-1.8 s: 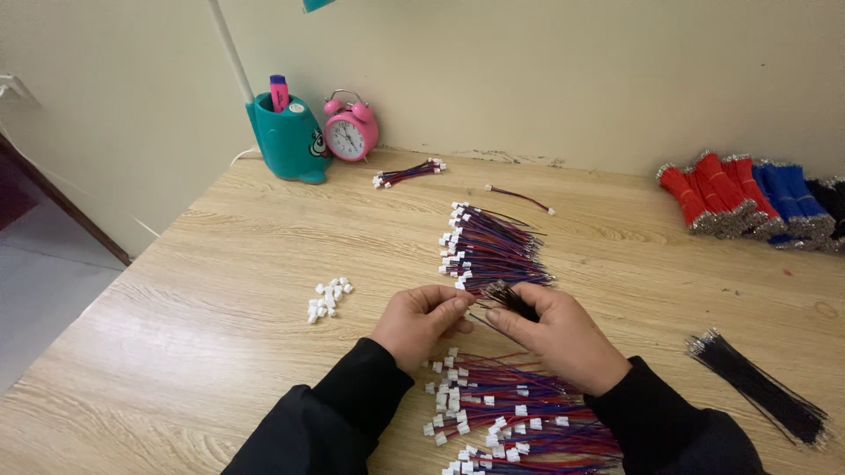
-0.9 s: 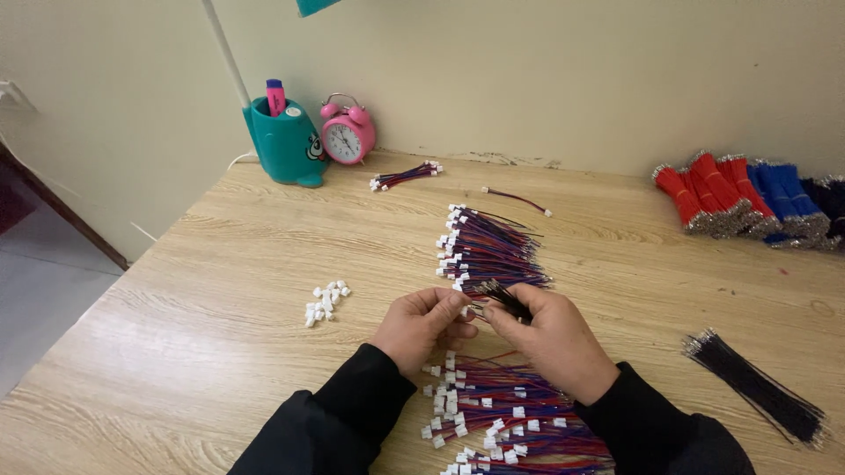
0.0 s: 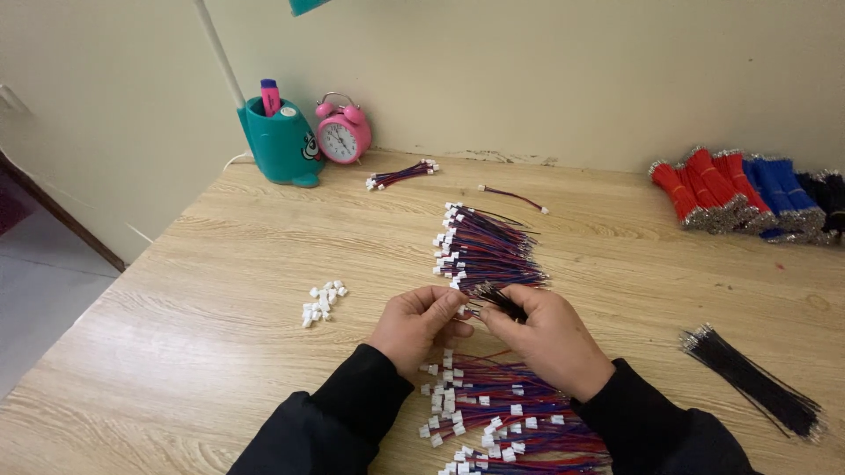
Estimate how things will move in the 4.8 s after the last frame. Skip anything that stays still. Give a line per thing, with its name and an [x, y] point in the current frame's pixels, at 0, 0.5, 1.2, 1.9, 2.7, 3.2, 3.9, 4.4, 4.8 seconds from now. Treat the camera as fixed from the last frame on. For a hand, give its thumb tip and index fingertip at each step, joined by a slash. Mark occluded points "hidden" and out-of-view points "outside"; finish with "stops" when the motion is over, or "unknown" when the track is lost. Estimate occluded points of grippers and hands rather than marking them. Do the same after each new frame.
small bunch of black wires: [503, 302] [500, 305] [511, 282] [499, 312] [494, 313] [501, 309] [505, 306] stops
wire lead with white connector: hidden hidden hidden [477, 363] [485, 335] [487, 334] [478, 319] stops
left hand: [458, 295]/[464, 300] [466, 299]/[469, 306] [454, 302]/[455, 284] [452, 357]/[454, 348] [465, 321]/[465, 316] [463, 317]/[463, 316] [455, 315]/[453, 302] stops
right hand: [486, 309]/[496, 327] [482, 311]/[487, 326] [503, 284]/[498, 293] [490, 318]/[484, 317] [479, 323]/[493, 339] [481, 317]/[491, 331] [488, 314]/[502, 330] [489, 315]/[505, 329] [489, 314]/[498, 326]

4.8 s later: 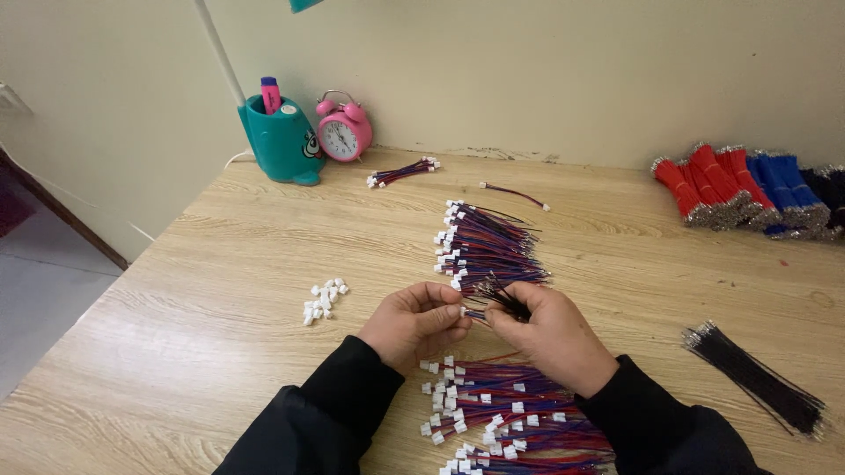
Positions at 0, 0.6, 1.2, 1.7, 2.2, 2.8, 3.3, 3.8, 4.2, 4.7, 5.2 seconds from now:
small bunch of black wires: [508, 302] [504, 303] [502, 305] [501, 306] [511, 278] [487, 327] [499, 308] [495, 311] [498, 309] [504, 303] [504, 304]
wire lead with white connector: hidden hidden hidden hidden hidden [469, 341] [477, 322] [476, 324] [477, 322] stops
left hand: [457, 312]/[453, 300] [458, 309]/[452, 299] [460, 312]/[457, 300] [463, 311]/[461, 301] [456, 307]/[453, 289] [452, 310]/[459, 307] [460, 315]/[466, 308] [465, 311]/[465, 313] [465, 311]/[464, 312] [456, 311]/[460, 305] [457, 312]/[462, 305]
right hand: [489, 311]/[498, 323] [488, 314]/[501, 325] [486, 313]/[492, 325] [486, 314]/[497, 326] [507, 289]/[500, 296] [478, 346]/[493, 343] [477, 314]/[483, 322] [476, 319]/[480, 329] [477, 315]/[490, 329] [482, 308]/[508, 329] [485, 309]/[493, 320]

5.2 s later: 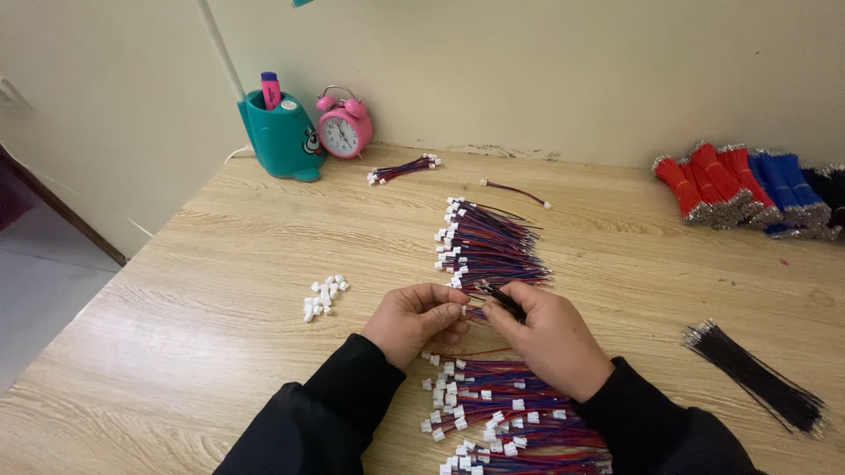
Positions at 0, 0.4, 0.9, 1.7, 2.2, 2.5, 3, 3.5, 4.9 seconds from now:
small bunch of black wires: [506, 301] [500, 304] [496, 302] [494, 325] [504, 299] [497, 302] [506, 298] stops
wire lead with white connector: hidden hidden hidden [477, 333] [480, 318] [480, 322] [481, 321] [481, 314] [478, 310]
right hand: [486, 306]/[494, 317] [481, 307]/[494, 321] [479, 306]/[479, 304] [479, 338]/[486, 341] [487, 309]/[492, 318] [484, 311]/[490, 327] [485, 302]/[488, 317] [484, 301]/[488, 315] [486, 303]/[490, 310]

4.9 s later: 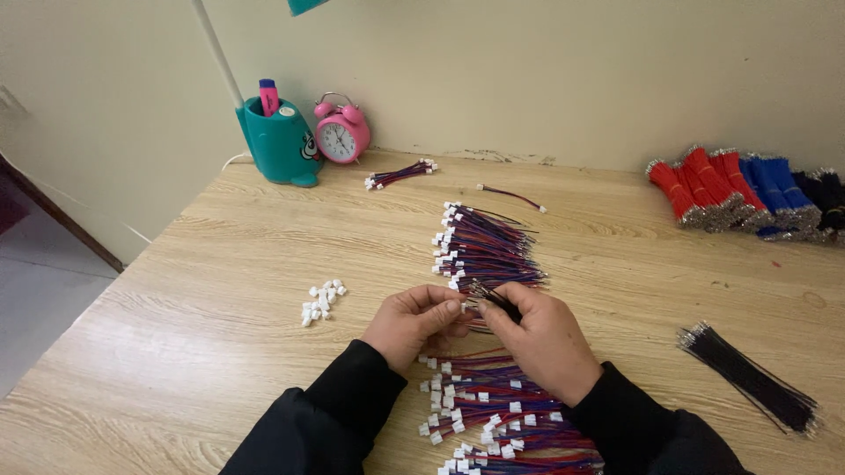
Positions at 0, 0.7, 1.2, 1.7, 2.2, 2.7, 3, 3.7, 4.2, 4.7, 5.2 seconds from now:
small bunch of black wires: [500, 301] [505, 290] [485, 343] [492, 322] [484, 277] [503, 300] [500, 308] [500, 307] stops
wire lead with white connector: hidden hidden hidden [483, 355] [496, 355] [490, 338] [489, 337] [470, 315] stops
left hand: [457, 304]/[460, 301] [458, 305]/[460, 298] [446, 299]/[448, 285] [457, 355]/[461, 338] [462, 362]/[467, 350] [457, 320]/[463, 305] [461, 317]/[461, 304] [451, 309]/[458, 298] [453, 311]/[458, 299] [454, 310]/[460, 299] [459, 310]/[466, 299]
right hand: [483, 307]/[487, 314] [490, 290]/[483, 296] [478, 361]/[489, 346] [485, 333]/[482, 330] [475, 289]/[475, 283] [486, 309]/[485, 316] [478, 318]/[478, 320] stops

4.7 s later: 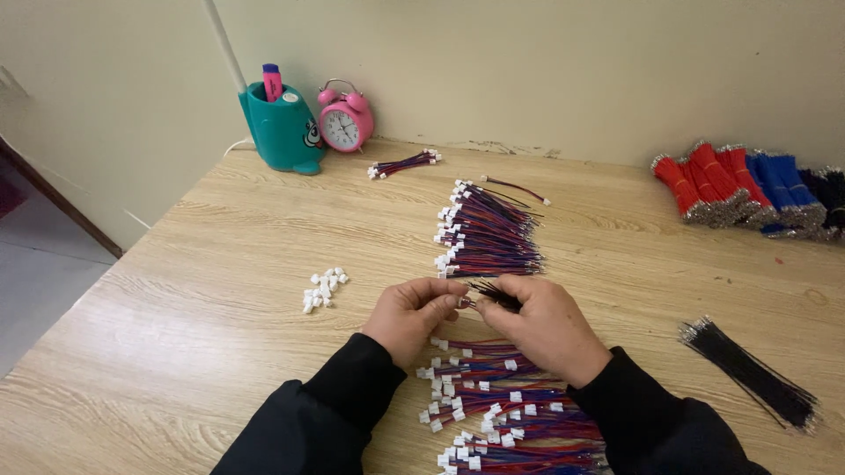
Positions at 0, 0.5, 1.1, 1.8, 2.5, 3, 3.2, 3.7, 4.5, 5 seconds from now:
small bunch of black wires: [499, 296] [495, 295] [495, 291] [496, 288] [496, 288] [507, 298] [509, 316] [504, 298] [499, 303] [494, 305]
wire lead with white connector: [471, 305] [470, 303] [469, 302] [471, 299] [471, 300] [479, 301] [478, 291] [479, 282] stops
left hand: [455, 299]/[461, 289] [460, 299]/[467, 289] [462, 296]/[466, 283] [460, 296]/[464, 287] [462, 297]/[466, 288] [453, 292]/[457, 283] [440, 278]/[441, 271] [446, 296]/[450, 269] [450, 336]/[454, 325] [433, 342]/[440, 330]
right hand: [481, 304]/[483, 304] [479, 304]/[478, 307] [482, 301]/[480, 302] [478, 299]/[480, 299] [481, 295]/[479, 297] [492, 315]/[500, 315] [497, 325]/[504, 325] [495, 306]/[492, 311] [497, 313]/[492, 320] [490, 314]/[485, 320]

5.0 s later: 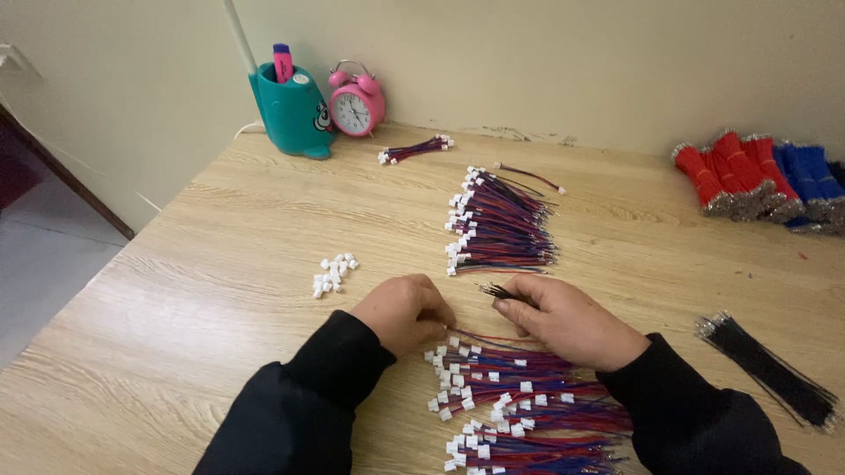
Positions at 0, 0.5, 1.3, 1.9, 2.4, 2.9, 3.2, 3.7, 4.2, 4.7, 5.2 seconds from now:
small bunch of black wires: [507, 294] [509, 288] [517, 284] [517, 285] [517, 286] [509, 287] [509, 284] [532, 250] [500, 294] [492, 291] [511, 291]
wire lead with white connector: [486, 338] [489, 296] [489, 297] [487, 298] [486, 297] [484, 294] [486, 293] [503, 285] [498, 272] [498, 272] hidden
wire lead with white connector: hidden hidden hidden hidden hidden hidden hidden hidden [497, 350] [499, 328] [504, 327]
left hand: [443, 330]/[451, 318] [473, 295]/[477, 284] [478, 301]/[480, 292] [468, 295]/[477, 287] [469, 295]/[477, 285] [471, 292]/[478, 284] [474, 292]/[481, 283] [458, 279]/[468, 268] [457, 347]/[462, 331] [460, 307]/[468, 296] [470, 297]/[470, 291]
right hand: [503, 303]/[497, 309] [503, 296]/[494, 290] [502, 286]/[492, 286] [499, 295]/[501, 291] [499, 297]/[500, 294] [493, 296]/[494, 290] [495, 294]/[495, 287] [521, 258]/[510, 259] [498, 299]/[490, 307] [493, 297]/[493, 314] [483, 302]/[480, 293]

